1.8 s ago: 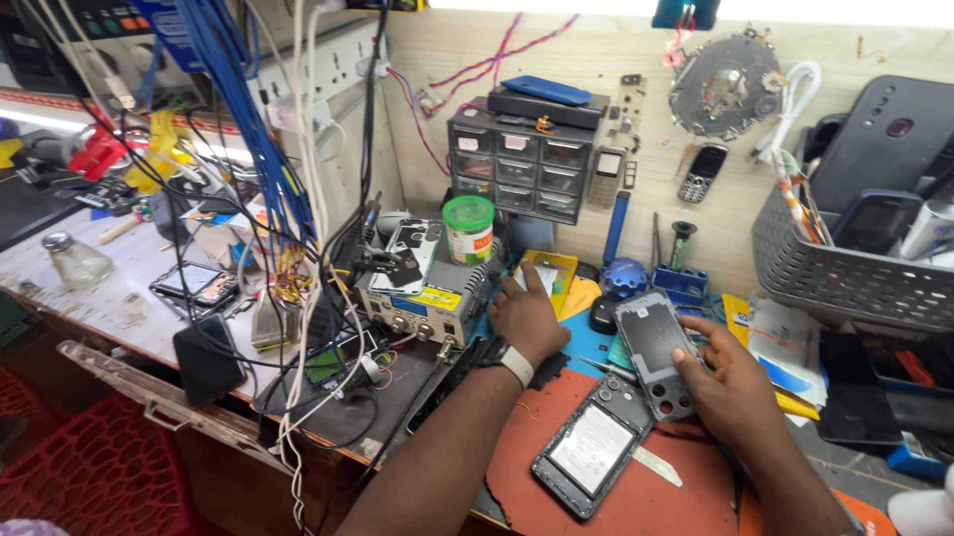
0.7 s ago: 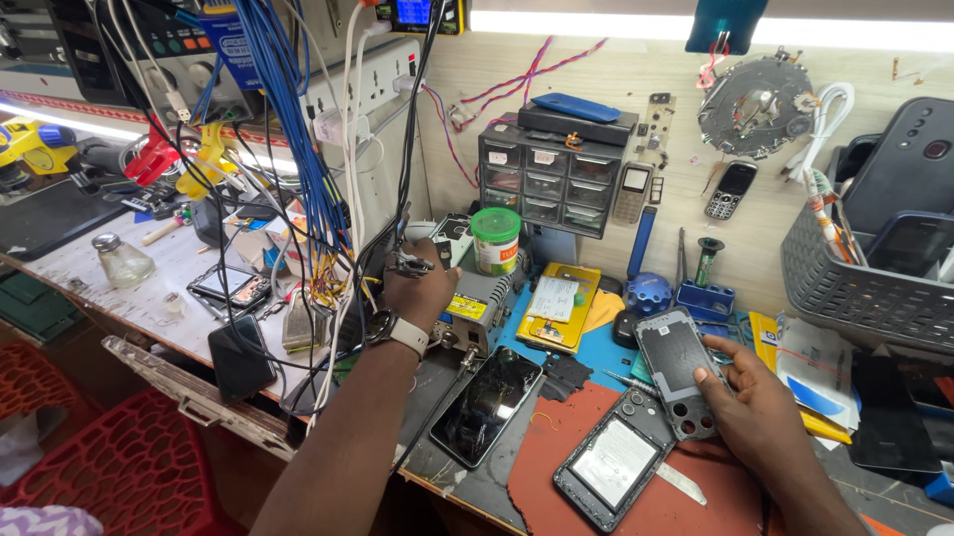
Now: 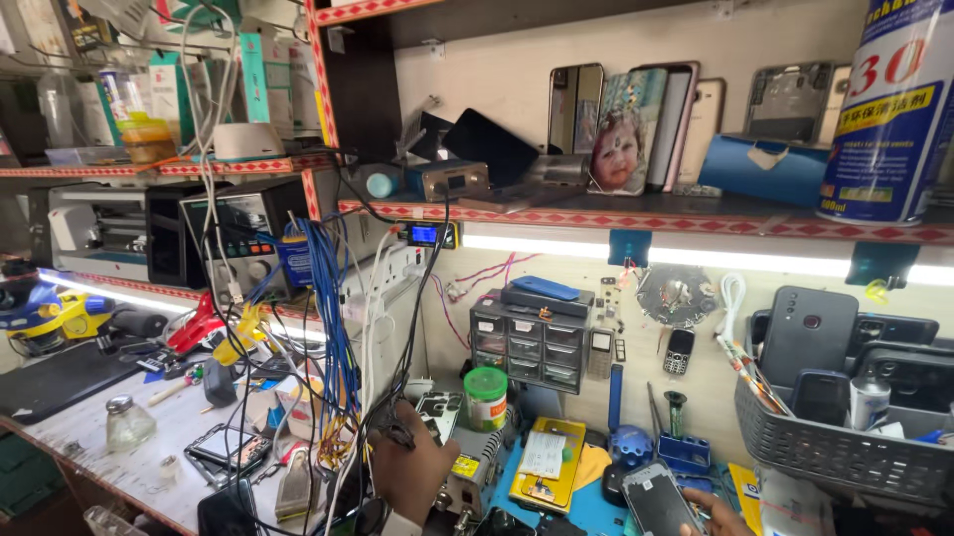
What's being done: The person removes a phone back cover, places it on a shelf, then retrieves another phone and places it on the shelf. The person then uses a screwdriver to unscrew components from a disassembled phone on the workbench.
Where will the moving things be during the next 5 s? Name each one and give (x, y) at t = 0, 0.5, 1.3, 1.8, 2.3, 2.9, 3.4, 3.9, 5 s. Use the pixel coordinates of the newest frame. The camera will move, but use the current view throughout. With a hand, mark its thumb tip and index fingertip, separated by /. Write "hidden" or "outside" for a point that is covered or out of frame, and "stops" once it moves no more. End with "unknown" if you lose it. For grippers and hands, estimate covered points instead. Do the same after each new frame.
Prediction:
grey phone back cover: (659, 503) (654, 499) (640, 503) (630, 505) (616, 499) (607, 498) (611, 499) (611, 498) (618, 491)
pale green phone panel with black patches: (437, 415) (435, 461) (567, 212) (604, 203) (593, 211) stops
blue and white 530 spray can: (891, 104) (891, 104) (891, 104) (891, 104) (829, 81) (922, 78) (932, 99) stops
blue cardboard box: (763, 171) (763, 171) (763, 171) (763, 171) (763, 171) (763, 171) (754, 176) (801, 160) (769, 174)
left hand: (450, 447)/(398, 403) (443, 502)/(385, 434) (506, 250)/(482, 205) (549, 216)/(541, 181) (818, 170)/(726, 114) outside/(869, 121) (765, 194)/(696, 122) (840, 182)/(744, 141) (601, 164)/(604, 162)
right hand: (666, 508)/(670, 473) (664, 503)/(668, 473) (652, 509)/(661, 483) (645, 518)/(655, 489) (635, 517)/(642, 483) (630, 519)/(633, 482) (634, 518)/(639, 482) (635, 515)/(638, 481) (632, 503)/(641, 476)

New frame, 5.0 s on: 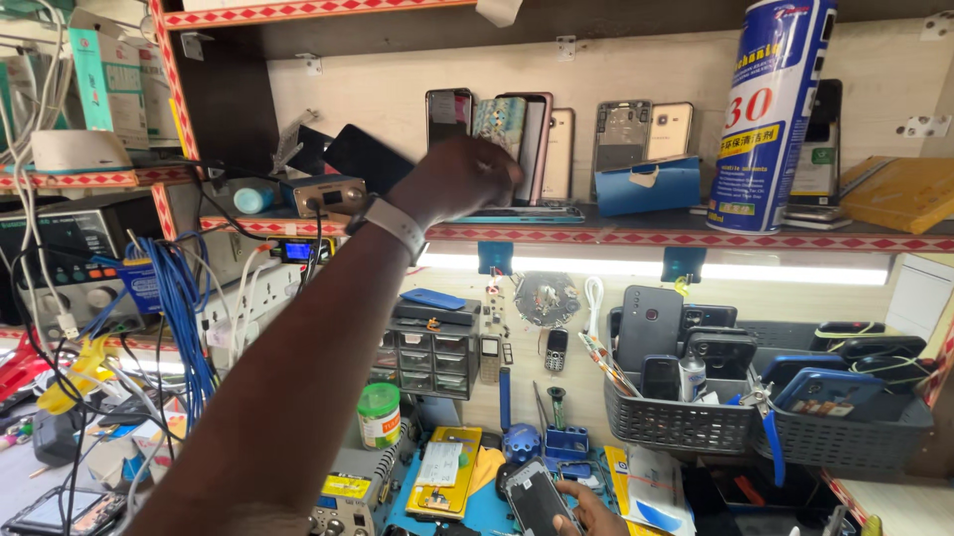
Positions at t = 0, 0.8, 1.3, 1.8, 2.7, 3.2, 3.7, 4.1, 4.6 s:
phone in brown case: hidden hidden (416, 208) (395, 202) (439, 165) (448, 136) (439, 142) (413, 138) (389, 181)
left hand: (504, 177)/(506, 175) (467, 160)/(456, 151) (431, 209)/(407, 193) (356, 221)/(360, 212) (449, 123)/(458, 115) (453, 162)/(427, 122) (436, 146)/(415, 141) (397, 111)/(399, 131) (377, 146)/(380, 172)

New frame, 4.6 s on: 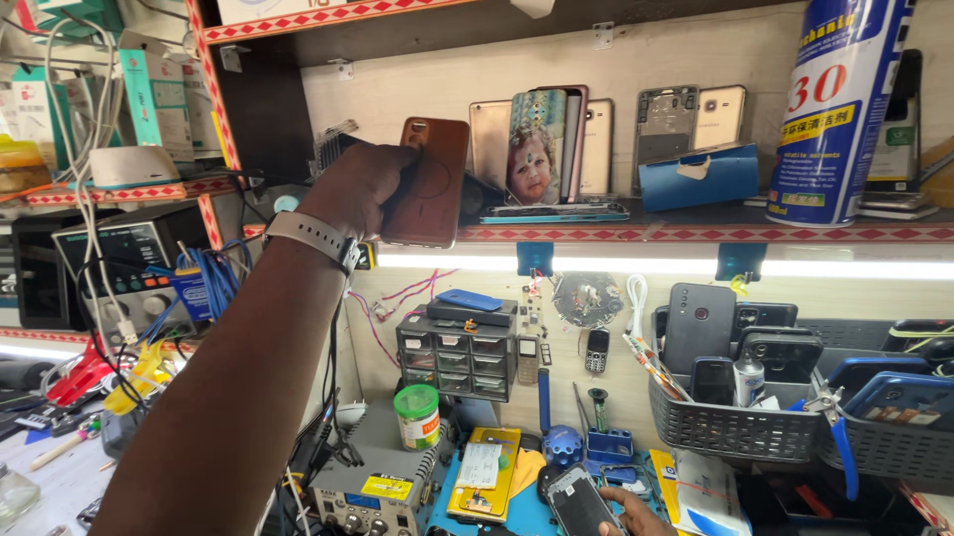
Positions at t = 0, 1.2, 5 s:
grey phone back cover: (580, 505) (595, 533) hidden
phone in brown case: (426, 182) outside (62, 510)
left hand: (413, 146)/(417, 172) outside (466, 106)/(439, 80)
right hand: (591, 508)/(591, 481) (610, 530)/(607, 497) unknown

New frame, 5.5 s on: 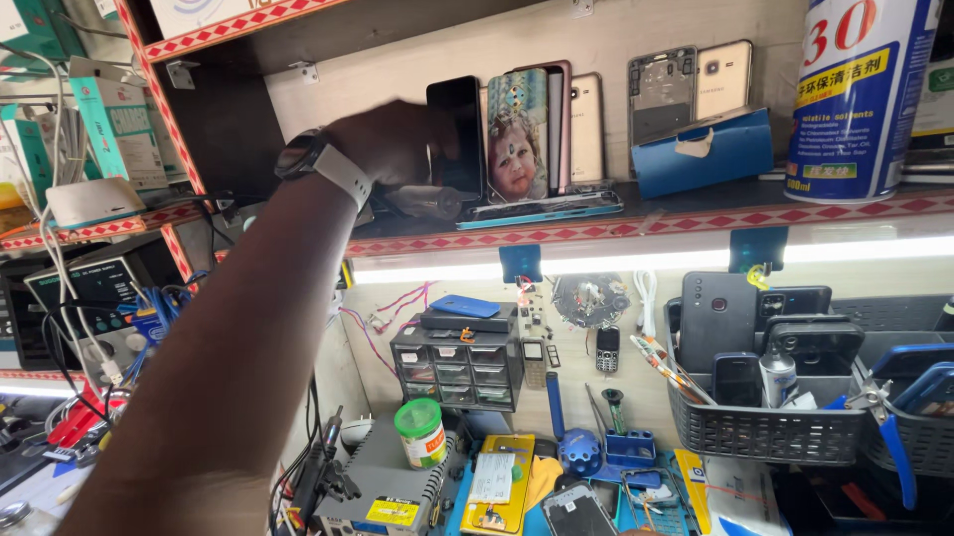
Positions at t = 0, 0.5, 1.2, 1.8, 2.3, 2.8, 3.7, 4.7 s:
grey phone back cover: hidden (586, 516) outside (638, 527) (626, 509) (621, 512) (606, 508) (599, 520)
small clear spray bottle: (425, 201) (402, 123) (437, 443) (552, 486) (546, 492) stops
black phone display panel: hidden hidden hidden hidden (417, 223) (415, 203) (412, 177) (376, 104)
left hand: (424, 162)/(451, 144) (418, 120)/(424, 62) (463, 501)/(441, 445) (565, 529)/(539, 496) (409, 250)/(376, 236) (440, 168)/(378, 164) (419, 165)/(398, 144) (441, 143)/(356, 122)

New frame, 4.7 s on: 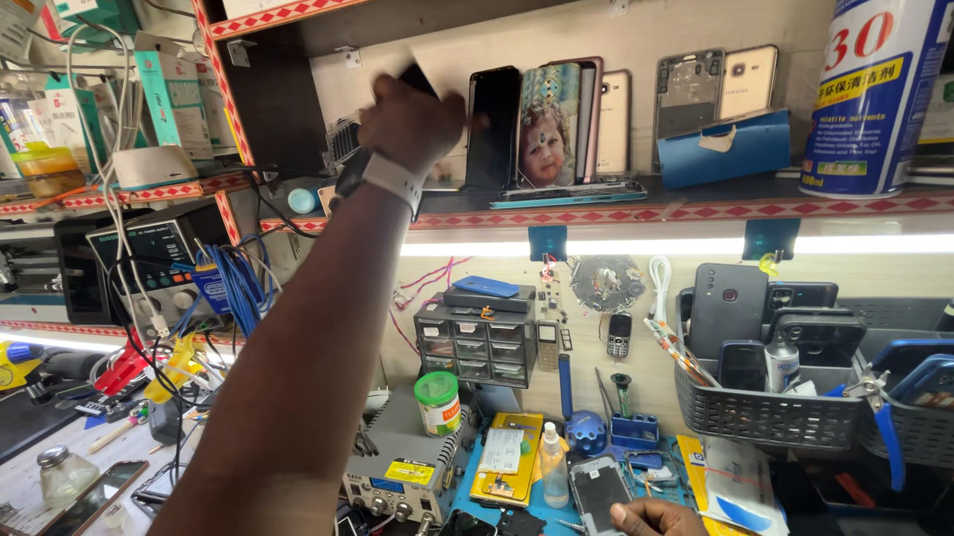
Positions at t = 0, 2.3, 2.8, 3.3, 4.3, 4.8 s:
grey phone back cover: (602, 496) (603, 487) (602, 486) (601, 486) (624, 522) (625, 517)
black phone display panel: (419, 89) (412, 58) (439, 95) (439, 98) hidden hidden
left hand: (477, 129)/(399, 106) (471, 103)/(387, 77) (485, 134)/(414, 112) (458, 118)/(452, 114) unknown
right hand: (612, 502)/(616, 518) (608, 482)/(613, 496) unknown

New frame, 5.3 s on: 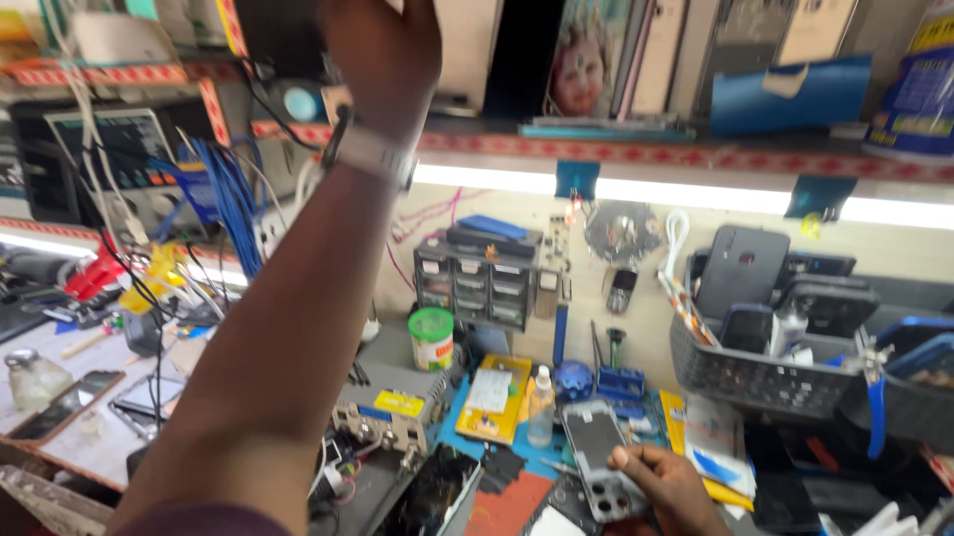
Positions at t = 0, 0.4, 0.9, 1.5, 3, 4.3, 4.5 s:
grey phone back cover: (604, 460) (599, 427) (604, 446) (608, 449) (414, 118) (445, 116) (445, 118)
right hand: (622, 457)/(614, 467) (617, 439)/(615, 444) (626, 469)/(614, 454) (628, 460)/(617, 448) (605, 461)/(585, 445) (592, 467)/(579, 454) (593, 468)/(579, 456)

